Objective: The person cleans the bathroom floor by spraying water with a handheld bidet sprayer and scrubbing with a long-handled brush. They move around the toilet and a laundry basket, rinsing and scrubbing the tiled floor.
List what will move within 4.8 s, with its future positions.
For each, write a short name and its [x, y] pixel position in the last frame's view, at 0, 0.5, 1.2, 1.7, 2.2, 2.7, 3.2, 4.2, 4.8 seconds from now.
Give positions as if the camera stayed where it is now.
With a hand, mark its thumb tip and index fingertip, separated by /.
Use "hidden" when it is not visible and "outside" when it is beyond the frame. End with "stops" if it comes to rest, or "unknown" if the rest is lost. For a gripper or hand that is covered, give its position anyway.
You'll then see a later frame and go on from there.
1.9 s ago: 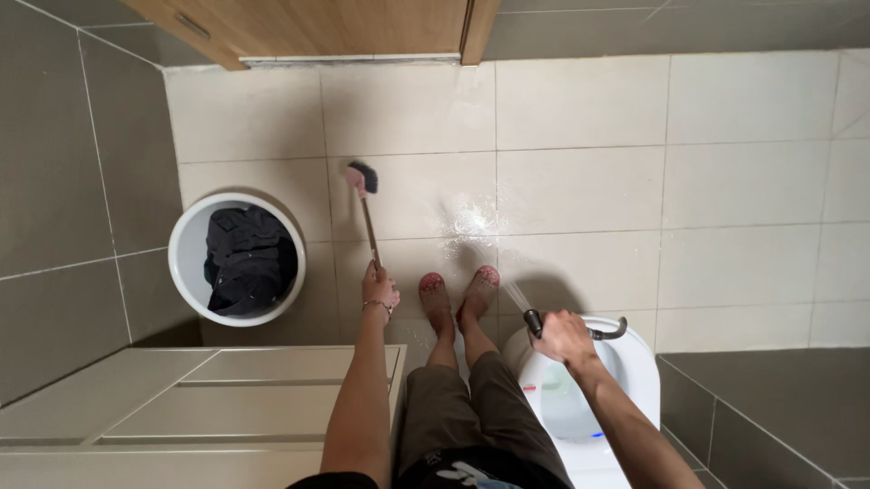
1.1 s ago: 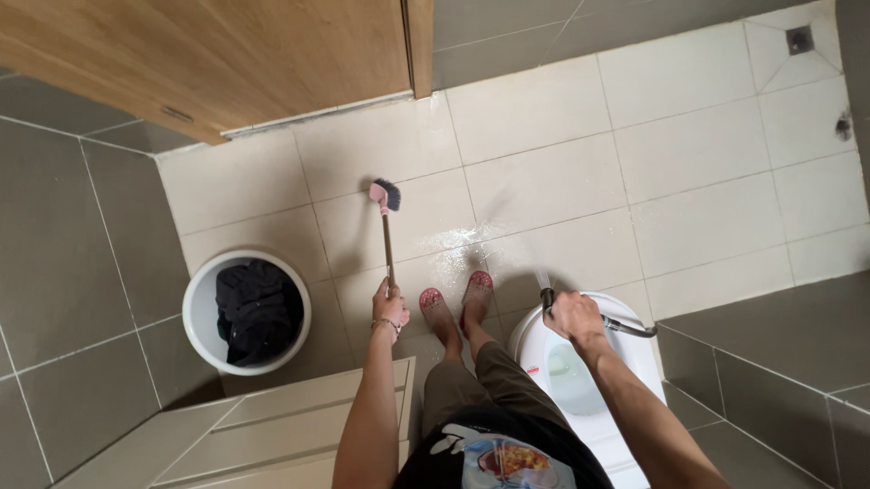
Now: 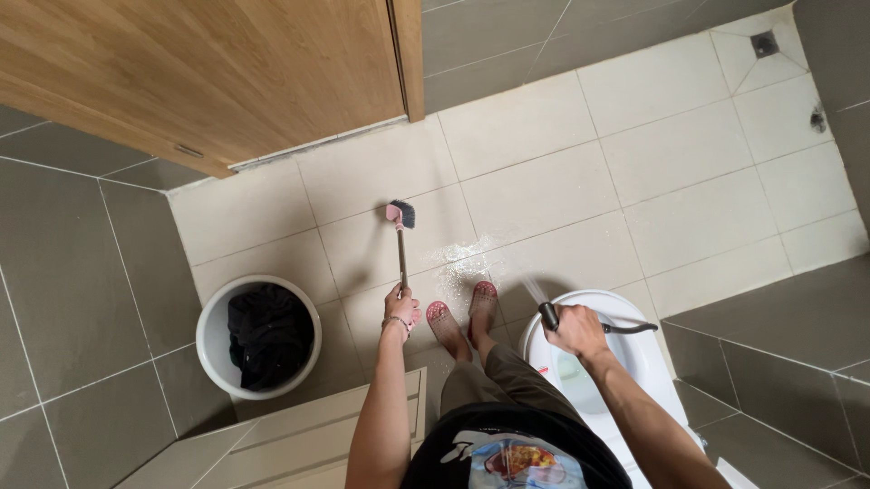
long-handled pink scrub brush: [401, 247] [407, 242] [421, 239] [423, 234] [424, 228] [443, 218] [484, 181] [546, 133] [579, 136]
black handheld bidet sprayer with hose: [552, 318] [573, 286] [556, 312] [562, 302] [582, 283] [603, 278] [619, 263] [625, 264] [643, 272]
left hand: [409, 288]/[407, 283] [412, 284]/[410, 279] [420, 280]/[421, 275] [422, 277]/[422, 272] [421, 272]/[423, 268] [437, 258]/[439, 254] [465, 221]/[468, 218] [511, 159]/[514, 162] [536, 159]/[537, 164]
right hand: [548, 319]/[559, 325] [567, 286]/[576, 292] [557, 315]/[564, 320] [562, 302]/[571, 312] [579, 284]/[585, 292] [602, 278]/[606, 289] [620, 265]/[618, 276] [619, 272]/[622, 277] [637, 277]/[637, 286]

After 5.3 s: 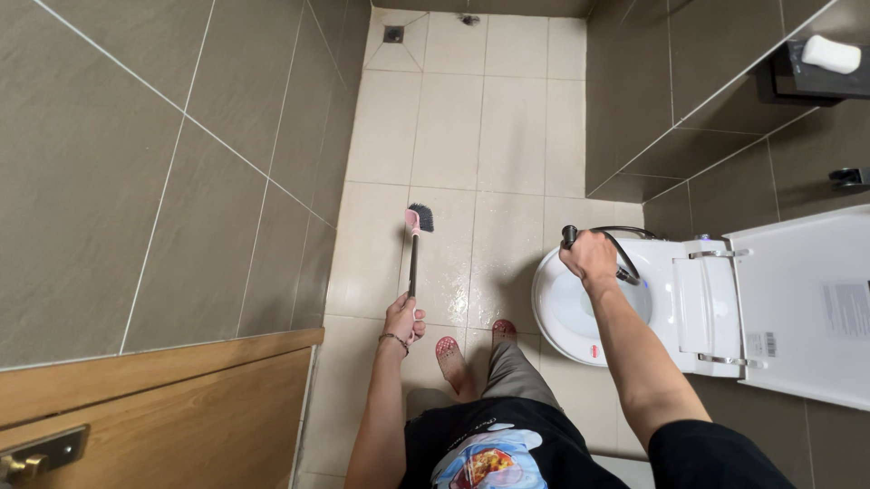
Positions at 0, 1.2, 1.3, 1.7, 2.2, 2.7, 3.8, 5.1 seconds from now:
long-handled pink scrub brush: [415, 253] [410, 244] [408, 245] [391, 257] [383, 263] [391, 255] [395, 253] [414, 411]
black handheld bidet sprayer with hose: [571, 239] [571, 233] [561, 236] [546, 229] [543, 229] [544, 233] [558, 250] [528, 257]
left hand: [413, 299]/[417, 295] [409, 291]/[413, 287] [409, 292]/[414, 288] [399, 302]/[403, 300] [394, 310]/[395, 303] [398, 303]/[401, 297] [398, 302]/[401, 294] [454, 422]/[451, 413]
right hand: [568, 243]/[577, 250] [564, 238]/[574, 243] [554, 240]/[564, 245] [537, 232]/[550, 237] [533, 231]/[544, 236] [535, 237]/[546, 242] [550, 253]/[560, 257] [522, 272]/[541, 263]

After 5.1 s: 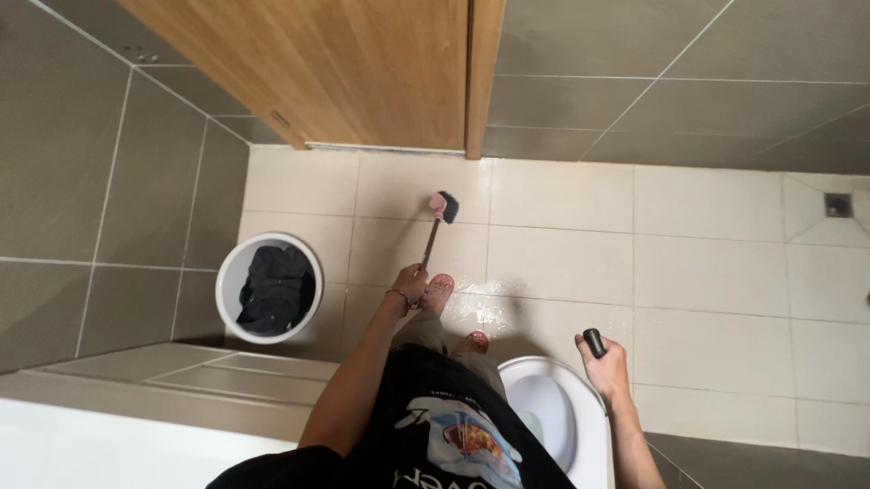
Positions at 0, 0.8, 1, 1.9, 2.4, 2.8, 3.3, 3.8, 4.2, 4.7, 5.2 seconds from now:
long-handled pink scrub brush: [432, 236] [378, 249] [376, 257] [371, 306] [374, 304] [371, 303] [365, 304] [340, 311] [336, 314] [347, 308] [353, 309]
black handheld bidet sprayer with hose: [595, 344] [530, 343] [524, 351] [548, 361] [556, 363] [551, 356] [559, 364] [555, 363] [543, 372] [535, 381] [528, 382]
left hand: [424, 272]/[429, 271] [370, 277]/[375, 282] [370, 288]/[375, 290] [377, 331]/[379, 337] [378, 330]/[381, 336] [376, 331]/[377, 336] [373, 328]/[375, 338] [348, 334]/[351, 342] [342, 338]/[346, 348] [348, 338]/[356, 336] [354, 339]/[360, 341]
right hand: [578, 337]/[589, 358] [521, 346]/[524, 346] [514, 354]/[520, 358] [532, 364]/[533, 368] [536, 365]/[546, 375] [536, 360]/[537, 365] [543, 370]/[552, 379] [542, 370]/[549, 379] [531, 378]/[543, 388] [524, 384]/[535, 394] [519, 386]/[532, 393]

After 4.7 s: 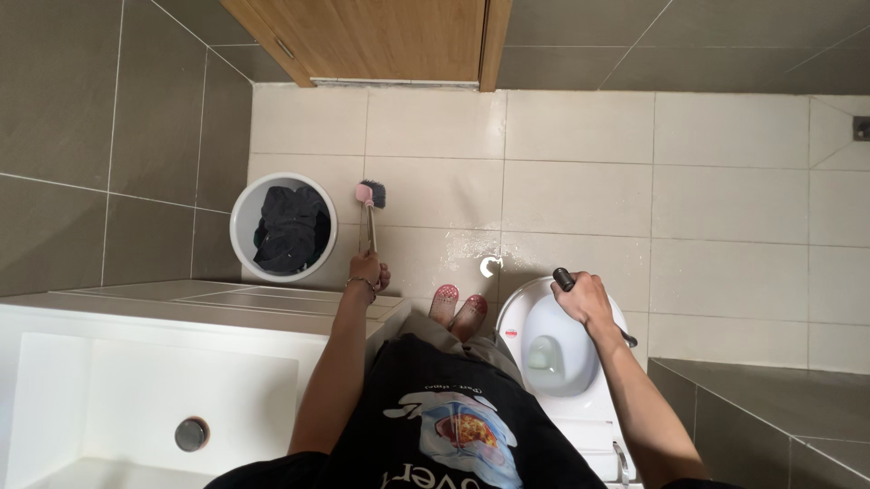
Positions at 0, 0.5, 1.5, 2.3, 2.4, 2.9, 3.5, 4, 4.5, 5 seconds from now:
long-handled pink scrub brush: [371, 223] [376, 225] [375, 228] [391, 222] [398, 220] [442, 212] [469, 210] [476, 214] [474, 210] [490, 195]
black handheld bidet sprayer with hose: [565, 281] [558, 284] [496, 292] [519, 258] [524, 257] [547, 254] [584, 259] [570, 261] [566, 261] [601, 258]
left hand: [374, 252]/[381, 252] [379, 255]/[385, 258] [376, 265]/[382, 259] [387, 260]/[394, 257] [393, 258]/[398, 254] [430, 250]/[432, 244] [454, 248]/[457, 243] [458, 249]/[462, 244] [456, 246]/[460, 242] [469, 229]/[473, 225]
right hand: [556, 284]/[566, 295] [550, 288]/[561, 296] [499, 300]/[505, 311] [516, 260]/[523, 267] [521, 260]/[528, 267] [544, 257]/[550, 264] [577, 263]/[586, 270] [569, 265]/[572, 276] [564, 264]/[568, 274] [592, 259]/[599, 269]

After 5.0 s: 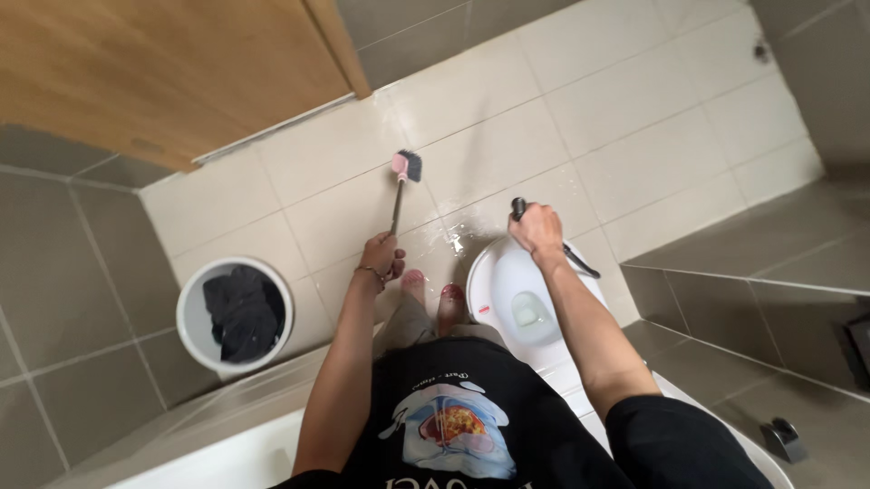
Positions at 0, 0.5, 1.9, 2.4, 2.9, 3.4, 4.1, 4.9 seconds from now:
long-handled pink scrub brush: [398, 200] [431, 154] [365, 147] [362, 144] [365, 140] [370, 140] [377, 138] [376, 134]
black handheld bidet sprayer with hose: [521, 211] [527, 212] [426, 298] [434, 279] [443, 258] [438, 276] [447, 251] [466, 245]
left hand: [393, 240]/[397, 234] [414, 184]/[420, 190] [331, 172]/[339, 172] [326, 172]/[333, 176] [327, 167]/[336, 171] [332, 168]/[339, 171] [340, 167]/[344, 170] [338, 164]/[346, 167]
right hand: [513, 215]/[524, 221] [524, 216]/[530, 226] [431, 311]/[435, 308] [432, 287]/[439, 287] [443, 264]/[448, 270] [440, 286]/[442, 290] [447, 261]/[450, 267] [457, 254]/[468, 259]

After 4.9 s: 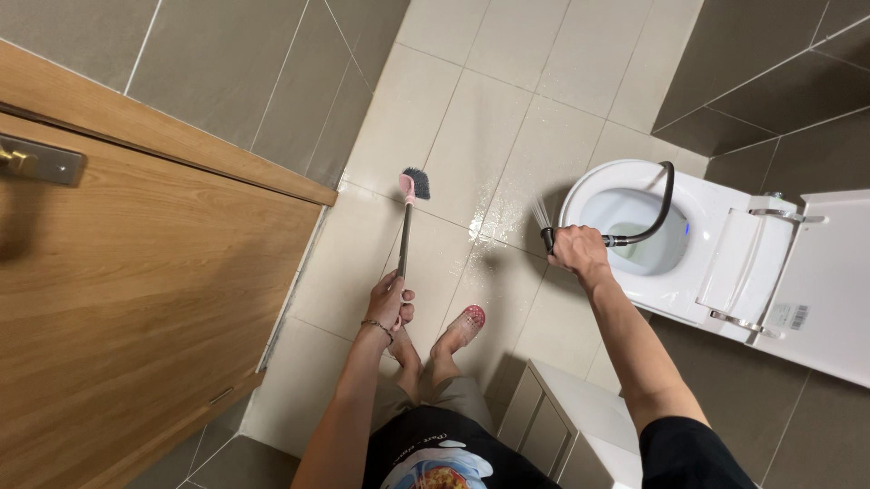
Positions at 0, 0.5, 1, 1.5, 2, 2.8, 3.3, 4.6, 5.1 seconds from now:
long-handled pink scrub brush: [406, 227] [400, 223] [390, 231] [393, 228] [398, 227] [417, 225] [419, 221] [441, 210] [447, 202]
black handheld bidet sprayer with hose: [552, 240] [560, 233] [548, 276] [544, 264] [552, 249] [577, 254] [578, 234] [659, 201] [707, 180]
left hand: [402, 278]/[407, 274] [397, 276]/[401, 271] [392, 280]/[396, 279] [391, 281]/[395, 275] [397, 277]/[402, 274] [412, 277]/[416, 272] [414, 273]/[418, 267] [433, 262]/[438, 258] [438, 258]/[443, 250]
right hand: [554, 255]/[566, 249] [565, 245]/[572, 241] [557, 282]/[563, 281] [552, 272]/[557, 267] [558, 259]/[563, 254] [595, 264]/[597, 262] [587, 244]/[594, 241] [666, 209]/[675, 211] [698, 186]/[712, 195]

